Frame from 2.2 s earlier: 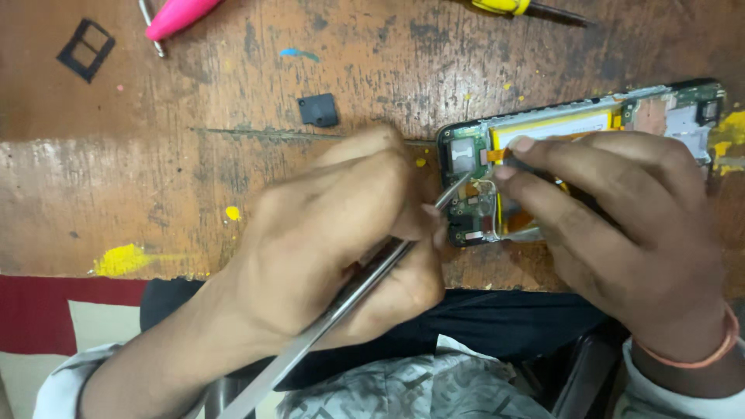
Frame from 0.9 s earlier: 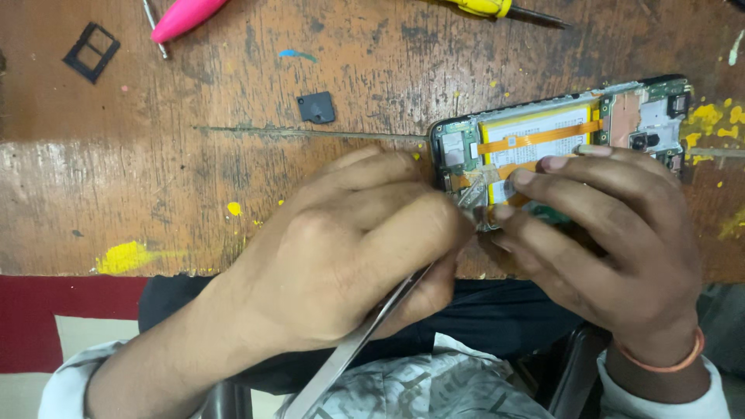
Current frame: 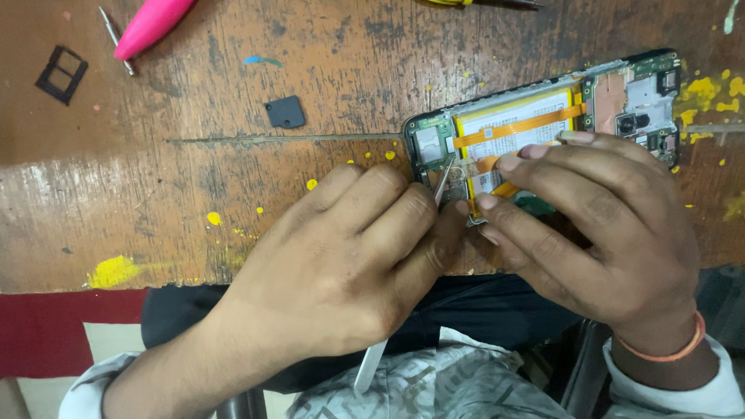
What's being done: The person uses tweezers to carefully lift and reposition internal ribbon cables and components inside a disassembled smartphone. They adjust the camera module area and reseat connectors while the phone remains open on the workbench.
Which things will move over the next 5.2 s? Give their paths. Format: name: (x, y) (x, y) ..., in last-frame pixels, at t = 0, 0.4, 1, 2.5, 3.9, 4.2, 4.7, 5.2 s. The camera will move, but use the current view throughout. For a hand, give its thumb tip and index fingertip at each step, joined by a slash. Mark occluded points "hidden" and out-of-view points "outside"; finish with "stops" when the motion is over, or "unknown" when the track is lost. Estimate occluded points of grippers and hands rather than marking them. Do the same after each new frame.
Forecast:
metal tweezers: (405, 275) (405, 272) (399, 273) (348, 273) (387, 197) (401, 208) (353, 191) (188, 128)
opened smartphone: (542, 137) (544, 134) (542, 133) (543, 146) (578, 90) (575, 86) (596, 106) (596, 106)
left hand: (424, 262)/(447, 210) (416, 265)/(447, 206) (415, 258)/(452, 201) (448, 283)/(427, 206) (426, 203)/(468, 142) (425, 219)/(467, 171) (420, 189)/(438, 132) (191, 161)/(213, 84)
right hand: (482, 229)/(486, 201) (484, 225)/(484, 206) (487, 223)/(477, 203) (617, 215)/(688, 165) (597, 185)/(670, 101) (600, 186)/(673, 97) (610, 180)/(689, 95) (607, 179)/(698, 100)

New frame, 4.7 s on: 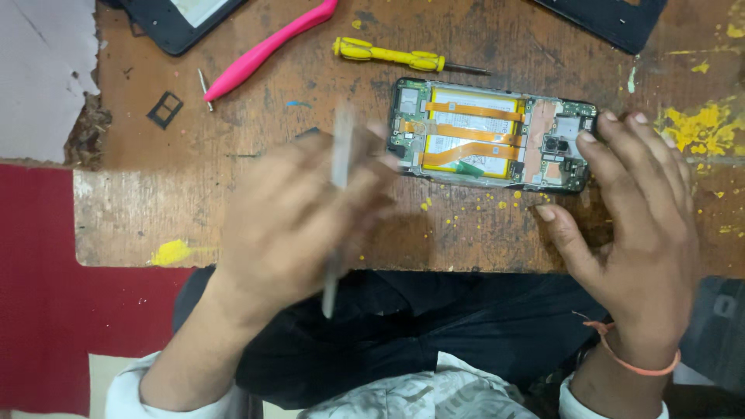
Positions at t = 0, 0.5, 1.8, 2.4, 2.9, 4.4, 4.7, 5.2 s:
metal tweezers: (338, 209) (224, 162) (174, 149) stops
opened smartphone: (491, 135) (491, 135) (491, 135) (491, 135) (472, 147) (444, 180) (446, 182) (455, 176)
yellow screwdriver: (410, 59) (410, 59) (410, 59) (410, 59) (389, 39) stops
left hand: (376, 199)/(378, 155) (222, 175)/(241, 127) (308, 155)/(296, 144) (441, 213)/(448, 133) (502, 224)/(514, 124) (491, 244)/(493, 145) (492, 243)/(492, 150) (492, 273)/(499, 160)
right hand: (543, 206)/(582, 139) (543, 206)/(592, 143) (547, 211)/(599, 156) (530, 220)/(596, 97) (521, 246)/(585, 115) (514, 251)/(600, 104) (512, 257)/(596, 106) (521, 263)/(600, 112)

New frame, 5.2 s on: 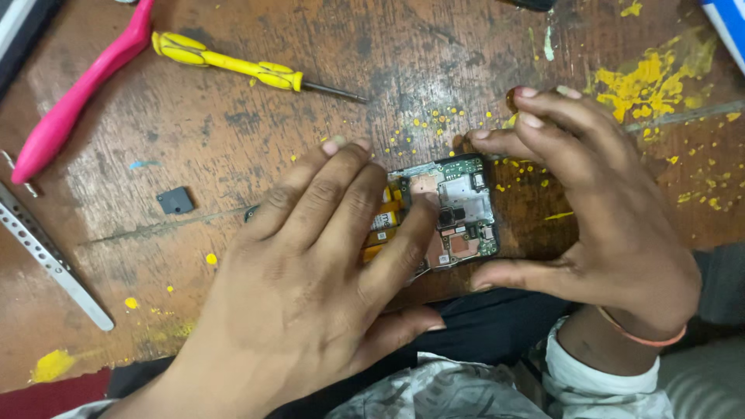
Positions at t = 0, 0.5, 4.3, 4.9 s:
opened smartphone: (375, 223) (376, 228) (407, 210) (407, 210)
left hand: (440, 323)/(423, 193) (429, 319)/(419, 198) (409, 235)/(386, 207) (406, 234)/(382, 202)

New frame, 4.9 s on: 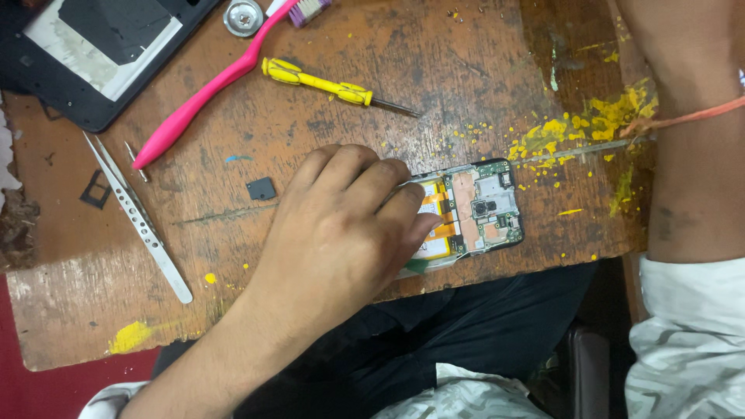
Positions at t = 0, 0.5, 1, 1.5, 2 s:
black phone back cover: hidden hidden (650, 69) (586, 70) outside
left hand: (429, 225)/(409, 200) (390, 223)/(416, 160) (310, 131)/(299, 109) (165, 243)/(156, 217) (199, 220)/(188, 213)

